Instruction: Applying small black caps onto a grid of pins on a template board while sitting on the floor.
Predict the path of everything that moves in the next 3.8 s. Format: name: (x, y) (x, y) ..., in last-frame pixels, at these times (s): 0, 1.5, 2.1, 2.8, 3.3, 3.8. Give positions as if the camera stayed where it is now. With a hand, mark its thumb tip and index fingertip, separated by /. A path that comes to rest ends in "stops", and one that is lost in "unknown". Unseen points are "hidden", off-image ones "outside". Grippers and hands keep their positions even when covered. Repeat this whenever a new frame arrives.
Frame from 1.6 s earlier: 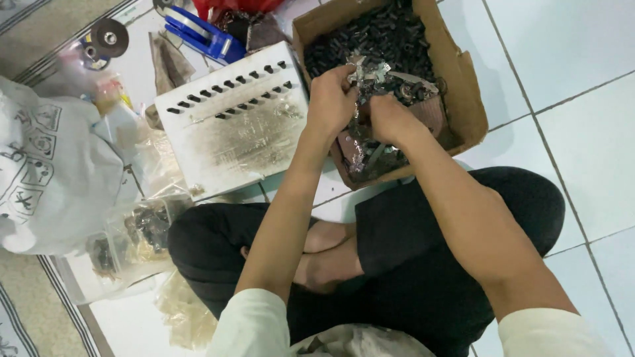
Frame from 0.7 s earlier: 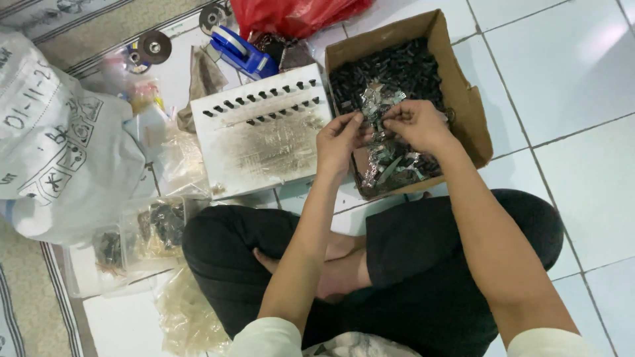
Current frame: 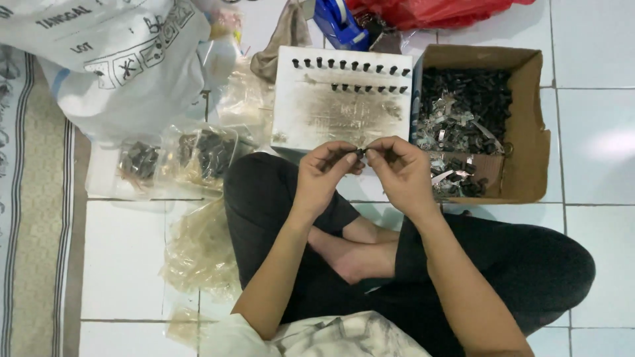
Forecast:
small black cap: (361, 152) (323, 86) stops
left hand: (355, 156)/(354, 148) (307, 112)/(300, 91) (314, 110)/(307, 85) (343, 120)/(324, 134) (436, 115)/(439, 108) (432, 101)/(433, 101)
right hand: (367, 153)/(367, 149) (322, 85)/(321, 80) (325, 85)/(322, 80) (417, 91)/(421, 78) (473, 149)/(473, 142) (476, 132)/(476, 126)

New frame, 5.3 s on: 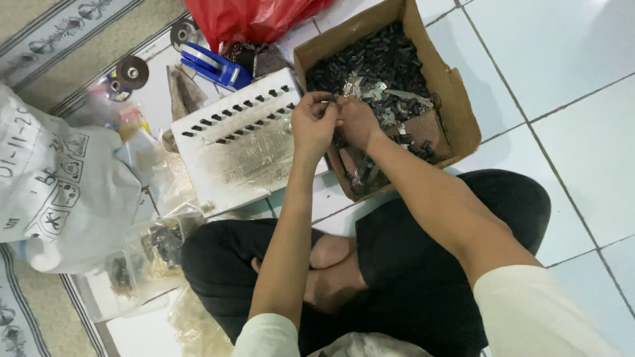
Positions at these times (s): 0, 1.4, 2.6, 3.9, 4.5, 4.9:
small black cap: hidden hidden hidden hidden (318, 145) (264, 196)
left hand: (333, 105)/(332, 96) (338, 101)/(344, 100) (352, 113)/(356, 108) (361, 123)/(356, 120) (293, 174)/(289, 161) (245, 211)/(243, 189)
right hand: (331, 119)/(337, 119) (355, 97)/(350, 97) (358, 109)/(361, 107) (367, 116)/(367, 113) (320, 147)/(319, 143) (267, 191)/(269, 187)

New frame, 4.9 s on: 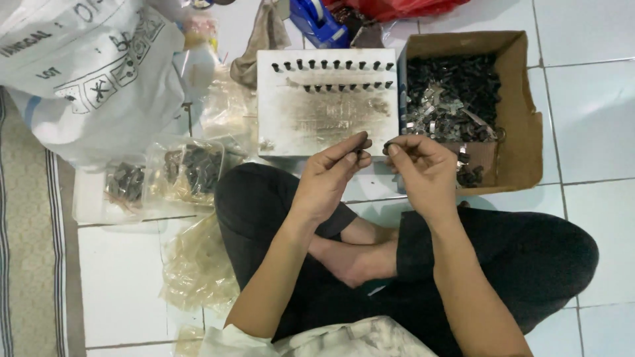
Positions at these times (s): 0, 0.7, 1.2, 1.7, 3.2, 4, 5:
small black cap: (387, 149) (353, 167) (346, 168) (306, 103) (299, 90) stops
left hand: (356, 157)/(363, 135) (346, 171)/(345, 162) (339, 172)/(339, 163) (290, 130)/(280, 110) (316, 125)/(314, 139) (425, 115)/(428, 116) (445, 138)/(449, 134)
right hand: (392, 146)/(391, 143) (359, 170)/(358, 170) (349, 175)/(347, 172) (309, 102)/(307, 96) (386, 80)/(387, 71) (461, 139)/(454, 132) (485, 126)/(481, 120)

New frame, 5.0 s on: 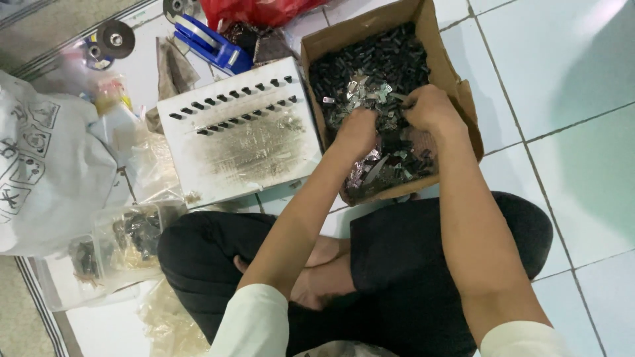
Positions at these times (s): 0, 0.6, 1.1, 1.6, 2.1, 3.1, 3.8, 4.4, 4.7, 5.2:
small black cap: hidden hidden (387, 102) (303, 157) (271, 178) (224, 169) (181, 134) (194, 134) (192, 135) (189, 136)
left hand: (370, 134)/(375, 128) (369, 115)/(371, 107) (360, 111)/(363, 104) (269, 184)/(265, 169) (251, 197)/(246, 187) (198, 187)/(192, 180) (179, 177)/(168, 157) (198, 169)/(184, 149) (203, 167)/(190, 148) (193, 171)/(180, 153)
right hand: (407, 111)/(405, 103) (377, 111)/(375, 106) (387, 108)/(387, 103) (291, 172)/(291, 159) (252, 195)/(250, 189) (204, 185)/(196, 181) (163, 143)/(153, 146) (179, 142)/(170, 143) (178, 145)/(168, 141) (240, 139)/(237, 137)

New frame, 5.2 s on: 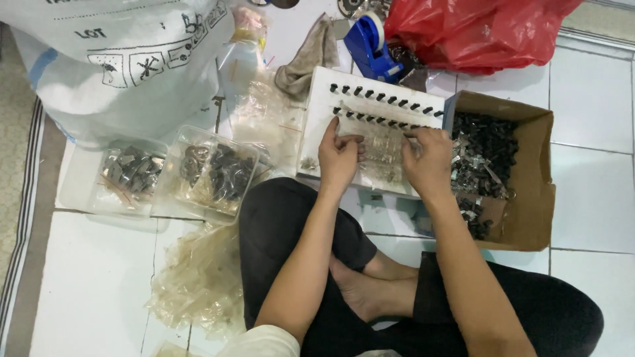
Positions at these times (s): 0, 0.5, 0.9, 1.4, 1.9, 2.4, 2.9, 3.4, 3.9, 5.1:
left hand: (352, 143)/(336, 121) (365, 150)/(357, 130) (362, 151)/(358, 132) (348, 145)/(345, 126) (401, 146)/(394, 169) (492, 185)/(492, 174) (485, 174)/(486, 171) (494, 171)/(488, 168) (487, 176)/(474, 174) (427, 174)/(427, 164)
right hand: (405, 139)/(403, 136) (396, 156)/(396, 153) (380, 149)/(377, 146) (362, 144)/(359, 140) (455, 165)/(455, 153) (523, 201)/(515, 192) (511, 183)/(505, 178) (494, 173)/(489, 174) (484, 177)/(482, 175) (440, 170)/(441, 165)

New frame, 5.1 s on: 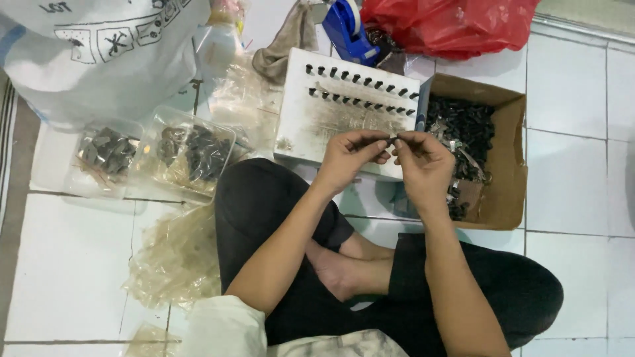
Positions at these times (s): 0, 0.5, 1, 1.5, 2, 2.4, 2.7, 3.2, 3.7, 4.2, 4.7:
small black cap: (392, 142) (389, 146) (397, 153) (412, 126) stops
left hand: (386, 144)/(387, 135) (384, 149)/(388, 141) (393, 156)/(398, 148) (391, 157)/(394, 144) (390, 157)/(394, 145) (390, 157)/(394, 147) (398, 161)/(396, 163) (455, 173)/(455, 170) (461, 129)/(460, 127) (474, 128)/(477, 126) (470, 138)/(472, 133)
right hand: (399, 141)/(400, 136) (395, 148)/(391, 144) (400, 158)/(403, 150) (415, 127)/(412, 120) (407, 132)/(406, 124) (409, 132)/(409, 121) (428, 133)/(430, 121) (470, 184)/(466, 175) (479, 151)/(476, 143) (485, 154)/(481, 148) (467, 158)/(463, 156)

